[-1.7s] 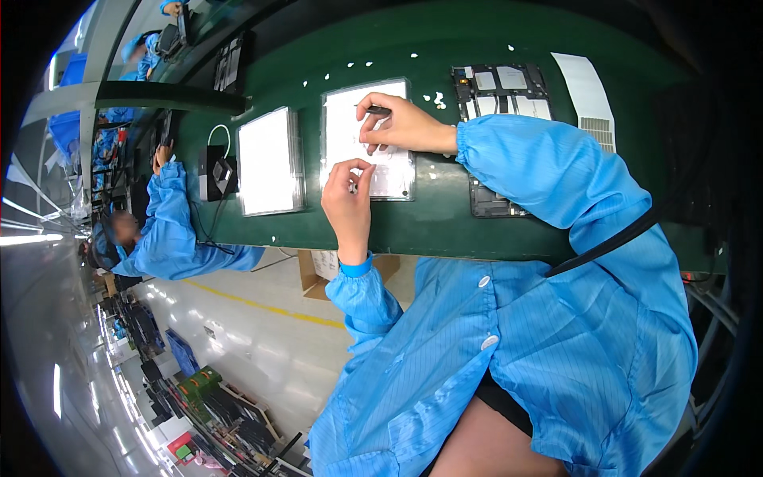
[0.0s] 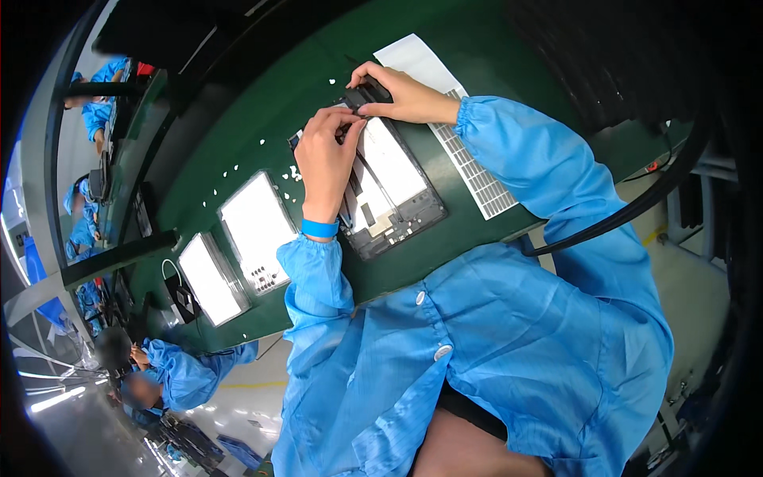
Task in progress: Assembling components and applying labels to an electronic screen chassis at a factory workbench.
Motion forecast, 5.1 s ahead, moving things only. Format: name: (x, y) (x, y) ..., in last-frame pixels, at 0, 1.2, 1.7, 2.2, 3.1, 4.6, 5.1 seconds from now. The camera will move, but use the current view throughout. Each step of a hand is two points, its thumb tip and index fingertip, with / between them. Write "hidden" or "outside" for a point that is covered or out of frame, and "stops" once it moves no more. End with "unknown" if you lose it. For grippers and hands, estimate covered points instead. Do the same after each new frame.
black tweezers: (365, 76) hidden (287, 43) (456, 101) (434, 64) hidden hidden
black and silver screen chassis: (376, 179) (288, 110) (257, 75) (184, 154) stops
left hand: (359, 122)/(354, 122) (330, 221)/(297, 196) (272, 284)/(255, 278) (243, 284)/(233, 273) (401, 191)/(412, 182) (415, 166)/(426, 163) (415, 164)/(424, 153)
right hand: (363, 112)/(357, 85) (310, 51)/(318, 32) (281, 58)/(279, 43) (456, 119)/(450, 107) (443, 104)/(422, 73) (153, 8)/(107, 17) outside

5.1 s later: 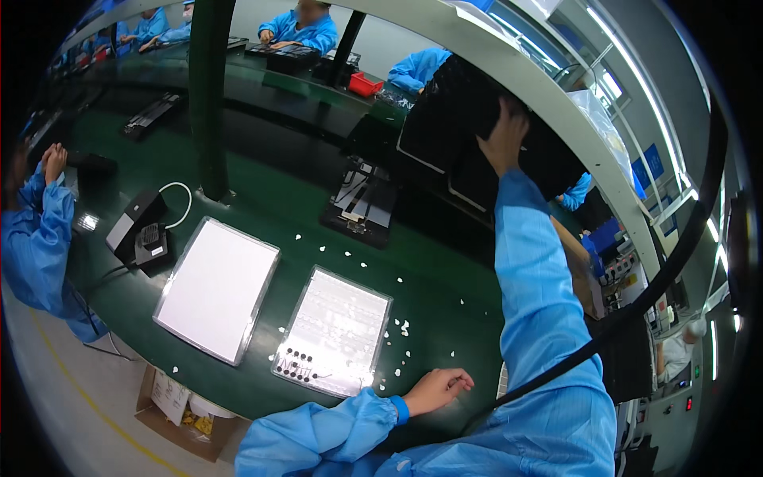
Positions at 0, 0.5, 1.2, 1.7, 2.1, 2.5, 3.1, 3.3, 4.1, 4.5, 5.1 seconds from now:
black tweezers: hidden hidden (566, 361) (509, 339) (529, 342) (523, 339) (521, 340) (534, 341) (483, 286) (542, 323) (515, 340)
stack of screen chassis: (459, 101) (446, 393) (369, 385) (410, 343) (465, 372) stops
black and silver screen chassis: hidden (460, 339) (432, 335) (409, 331) (473, 369) stops
left hand: (465, 383)/(471, 380) (430, 360)/(443, 361) (369, 309)/(389, 313) (368, 330)/(373, 331) (449, 344)/(450, 306) (486, 365)/(490, 355) (479, 364)/(490, 358) (511, 351)/(515, 344) (450, 323)/(457, 311) (495, 333)/(497, 326) (480, 367)/(487, 358)
right hand: (478, 133)/(501, 97) (588, 408)/(568, 384) (525, 414)/(568, 371) (503, 343)/(502, 334) (528, 336)/(527, 325) (520, 337)/(511, 336) (520, 336)/(514, 335) (534, 338)/(524, 333) (477, 286)/(471, 291) (537, 320)/(532, 316) (511, 339)/(506, 338)

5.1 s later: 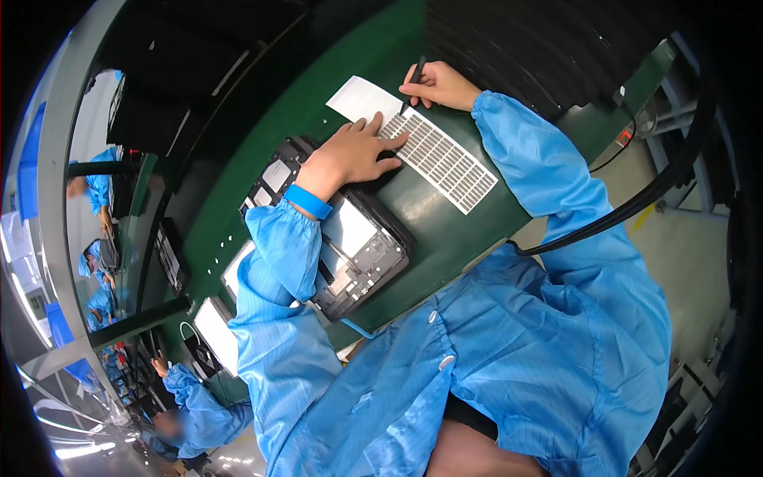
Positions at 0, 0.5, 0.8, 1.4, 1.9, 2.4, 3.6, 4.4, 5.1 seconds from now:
black tweezers: (414, 81) (297, 113) (293, 115) (287, 103) (266, 312) (258, 300) (234, 293) (204, 266) (294, 127)
left hand: (398, 161)/(407, 135) (282, 185)/(276, 173) (283, 185)/(278, 175) (287, 205)/(276, 183) (274, 336)/(269, 334) (278, 315)/(275, 314) (260, 310)/(256, 311) (226, 291)/(224, 288) (269, 171)/(264, 168)
right hand: (403, 90)/(404, 91) (282, 122)/(292, 122) (280, 124)/(295, 126) (272, 120)/(263, 116) (286, 307)/(275, 315) (280, 306)/(264, 303) (245, 309)/(238, 297) (215, 288)/(208, 273) (295, 159)/(289, 125)

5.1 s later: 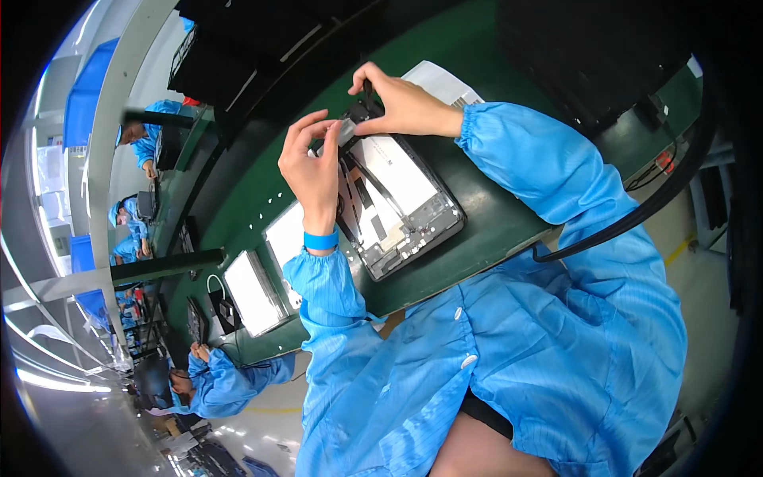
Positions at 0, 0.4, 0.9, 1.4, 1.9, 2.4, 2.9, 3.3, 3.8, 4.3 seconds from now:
black tweezers: (367, 91) (372, 89) (364, 93) (444, 103) (461, 91) (474, 82) (486, 75) (474, 71) (351, 95) (346, 108)
black and silver screen chassis: (389, 193) (389, 193) (389, 193) (389, 193) (297, 118) (272, 138) stops
left hand: (339, 124)/(334, 121) (364, 135)/(359, 135) (360, 133)/(355, 130) (339, 169)/(308, 146) (305, 261)/(287, 233) (377, 213)/(390, 197) (472, 146)/(473, 126) (460, 141)/(464, 122) (344, 171)/(323, 150) (347, 169)/(337, 154)
right hand: (363, 120)/(362, 88) (366, 115)/(365, 95) (365, 125)/(355, 95) (426, 138)/(436, 110) (302, 82)/(304, 60) (353, 19)/(351, 22) (476, 76)/(476, 80) (463, 74)/(463, 78) (338, 108)/(344, 108) (335, 116)/(346, 116)

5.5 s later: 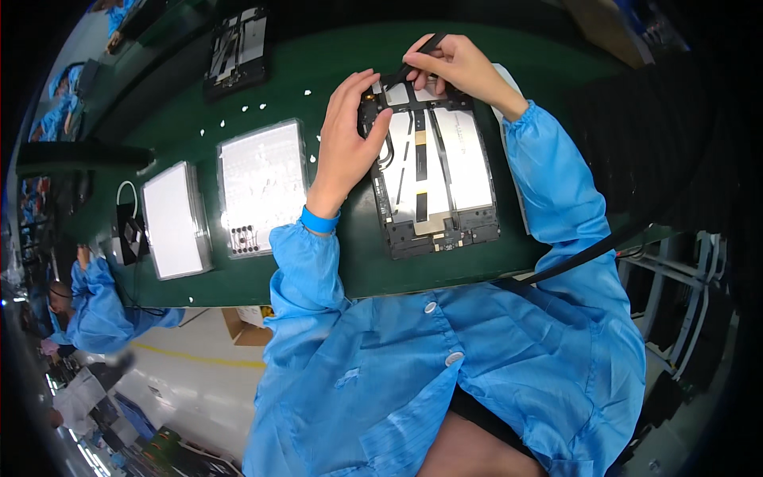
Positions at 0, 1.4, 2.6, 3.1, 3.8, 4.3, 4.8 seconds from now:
black tweezers: (417, 56) (421, 55) (413, 52) (525, 60) (533, 112) (525, 78) (464, 66)
left hand: (390, 113)/(377, 78) (389, 110)/(376, 80) (381, 113)/(384, 98) (379, 95)/(393, 81) (490, 159)/(509, 146) (433, 80)/(438, 70) (421, 103)/(423, 88)
right hand: (410, 59)/(407, 59) (413, 56)/(410, 57) (400, 57)/(401, 59) (509, 63)/(504, 58) (526, 111)/(522, 110) (519, 74)/(505, 75) (454, 60)/(453, 67)

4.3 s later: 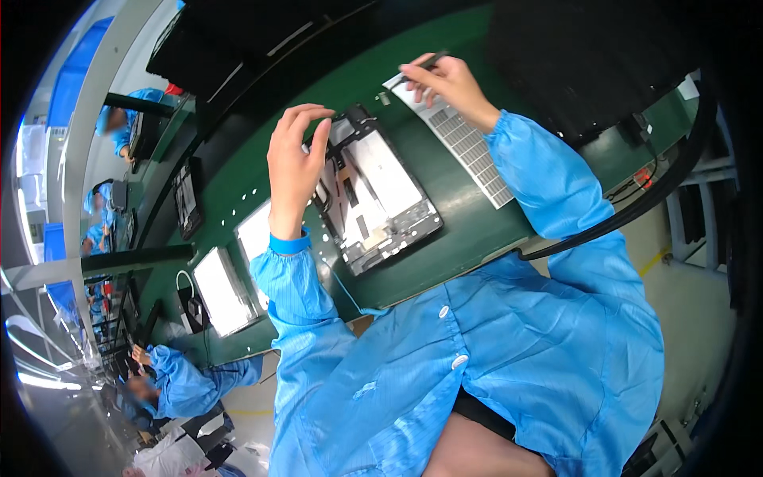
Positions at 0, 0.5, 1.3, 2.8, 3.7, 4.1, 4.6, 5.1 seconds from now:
black tweezers: (418, 68) (369, 91) (299, 137) (258, 234) (291, 128) (371, 94) (376, 101) (371, 96)
left hand: (331, 125)/(332, 115) (344, 143)/(341, 130) (337, 211)/(329, 190) (277, 270)/(271, 272) (271, 169)/(265, 165) (340, 127)/(335, 126) (362, 134)/(355, 135) (362, 138)/(356, 135)
right hand: (406, 70)/(405, 75) (355, 92)/(365, 96) (285, 154)/(280, 153) (268, 257)/(262, 246) (277, 154)/(280, 142) (361, 123)/(359, 93) (365, 126)/(359, 103) (362, 128)/(358, 103)

